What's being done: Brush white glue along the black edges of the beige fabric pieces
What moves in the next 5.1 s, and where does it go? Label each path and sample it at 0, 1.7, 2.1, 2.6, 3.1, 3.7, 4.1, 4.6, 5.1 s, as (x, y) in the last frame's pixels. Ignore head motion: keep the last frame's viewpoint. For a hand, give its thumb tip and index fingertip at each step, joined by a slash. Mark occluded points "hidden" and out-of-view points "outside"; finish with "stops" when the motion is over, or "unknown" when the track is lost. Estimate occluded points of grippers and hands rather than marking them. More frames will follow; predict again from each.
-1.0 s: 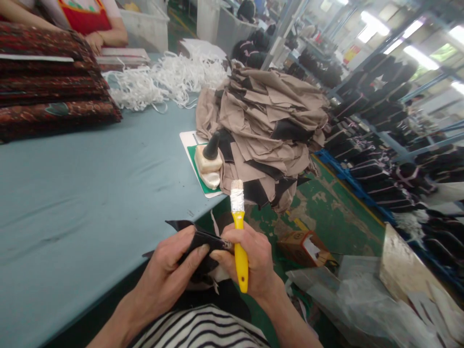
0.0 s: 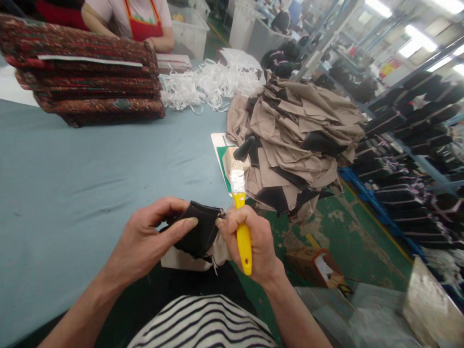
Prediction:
yellow-handled glue brush: (241, 217) (269, 181) (257, 176) hidden hidden (255, 182) (256, 180) (255, 183) (254, 183)
bunch of beige fabric pieces with black ends: (199, 234) (228, 215) (229, 212) (222, 221) (222, 220) (221, 221) (219, 222) (222, 217) (224, 214)
left hand: (194, 217)/(190, 217) (233, 214)/(225, 221) (232, 211)/(226, 218) (223, 219)/(219, 223) (224, 219)/(219, 222) (223, 220)/(218, 222) (221, 222)/(216, 221) (224, 218)/(219, 220) (226, 215)/(221, 218)
right hand: (220, 222)/(230, 236) (275, 176)/(266, 182) (257, 174)/(251, 178) unknown

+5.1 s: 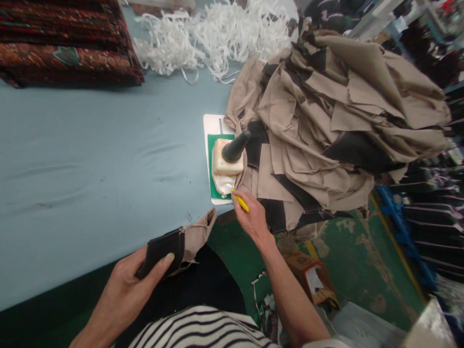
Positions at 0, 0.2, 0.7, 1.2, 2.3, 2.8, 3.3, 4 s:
yellow-handled glue brush: (239, 199) (232, 202) (240, 208) (201, 254) hidden hidden hidden hidden
bunch of beige fabric pieces with black ends: (175, 250) (176, 249) (158, 252) (101, 280) (34, 320) (35, 324) (69, 322) (71, 292)
left hand: (172, 258)/(173, 252) (173, 256)/(173, 252) (152, 263)/(161, 249) (86, 293)/(95, 294) (6, 343)/(64, 318) outside/(49, 337) (53, 327)/(84, 295) (67, 309)/(96, 303)
right hand: (234, 199)/(230, 194) (230, 204)/(223, 198) (239, 208)/(232, 203) (223, 257)/(213, 247) unknown

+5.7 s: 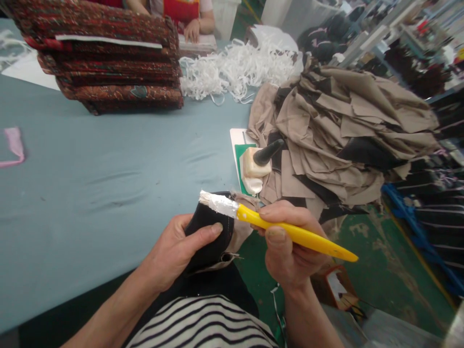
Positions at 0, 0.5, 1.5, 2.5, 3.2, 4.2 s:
yellow-handled glue brush: (272, 226) (287, 246) (247, 227) (253, 218) (236, 220) (242, 219)
bunch of beige fabric pieces with black ends: (216, 234) (209, 226) (209, 212) (209, 227) (205, 228) (206, 231)
left hand: (226, 225)/(223, 235) (215, 217)/(213, 226) (206, 223)/(206, 227) (207, 220)/(206, 221) (206, 219)/(204, 221) (209, 219)/(209, 220)
right hand: (262, 226)/(260, 220) (272, 240)/(267, 236) (258, 211)/(246, 225) (257, 204)/(253, 218) (236, 208)/(234, 217) (239, 205)/(237, 215)

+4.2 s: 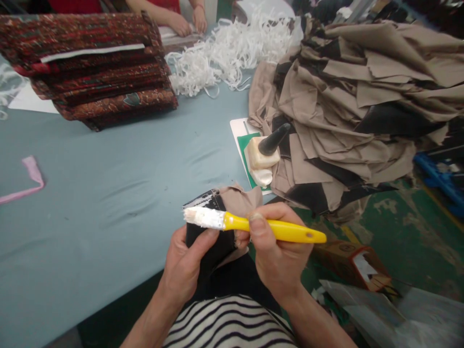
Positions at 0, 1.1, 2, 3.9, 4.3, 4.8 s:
yellow-handled glue brush: (254, 226) (375, 237) outside (440, 309) (389, 308) (388, 275)
bunch of beige fabric pieces with black ends: (218, 238) (233, 249) (282, 257) (274, 256) (270, 253) (271, 252)
left hand: (219, 226)/(220, 225) (217, 253)/(235, 248) (285, 281)/(296, 278) (274, 270)/(281, 271) (271, 266)/(276, 266) (271, 264)/(275, 267)
right hand: (248, 211)/(248, 220) (398, 208)/(372, 228) (408, 264)/(397, 278) (358, 276)/(371, 290) (326, 290)/(349, 308) (329, 254)/(349, 272)

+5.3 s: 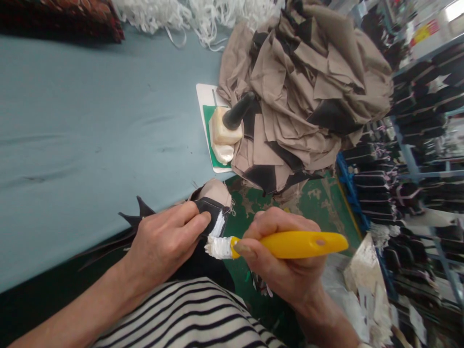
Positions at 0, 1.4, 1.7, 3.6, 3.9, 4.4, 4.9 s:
yellow-handled glue brush: (270, 246) (260, 159) (206, 168) (288, 246) (320, 243) (393, 283) (394, 288)
bunch of beige fabric pieces with black ends: (204, 211) (142, 229) (106, 246) (242, 225) (276, 246) (284, 275) (278, 288)
left hand: (199, 218)/(205, 224) (150, 212)/(160, 196) (121, 223)/(144, 194) (281, 221)/(262, 223) (294, 230)/(270, 237) (305, 257)/(285, 238) (300, 274)/(283, 255)
right hand: (228, 237)/(252, 255) (245, 170)/(228, 149) (144, 211)/(183, 179) (295, 233)/(285, 239) (330, 241)/(315, 235) (417, 269)/(374, 278) (408, 272)/(367, 280)

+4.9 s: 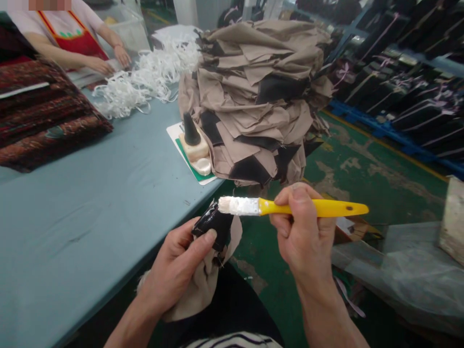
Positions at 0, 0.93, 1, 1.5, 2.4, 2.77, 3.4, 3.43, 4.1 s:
yellow-handled glue brush: (291, 207) (300, 233) (286, 233) (306, 216) (291, 235) (291, 220) (299, 237) (300, 237) (297, 245)
bunch of beige fabric pieces with black ends: (207, 253) (223, 265) (223, 266) (221, 263) (222, 273) (220, 272) (217, 254) (217, 255) (216, 258)
left hand: (220, 232)/(224, 225) (235, 245)/(232, 242) (235, 246)/(233, 240) (230, 249)/(229, 239) (229, 252)/(233, 243) (230, 253)/(231, 255) (218, 273)/(224, 283) (219, 274)/(225, 283) (222, 275)/(223, 291)
right hand: (289, 184)/(275, 213) (298, 201)/(280, 227) (290, 204)/(271, 230) (316, 200)/(297, 211) (296, 228)/(284, 229) (297, 211)/(287, 215) (307, 217)/(296, 235) (307, 218)/(296, 236) (296, 224)/(292, 246)

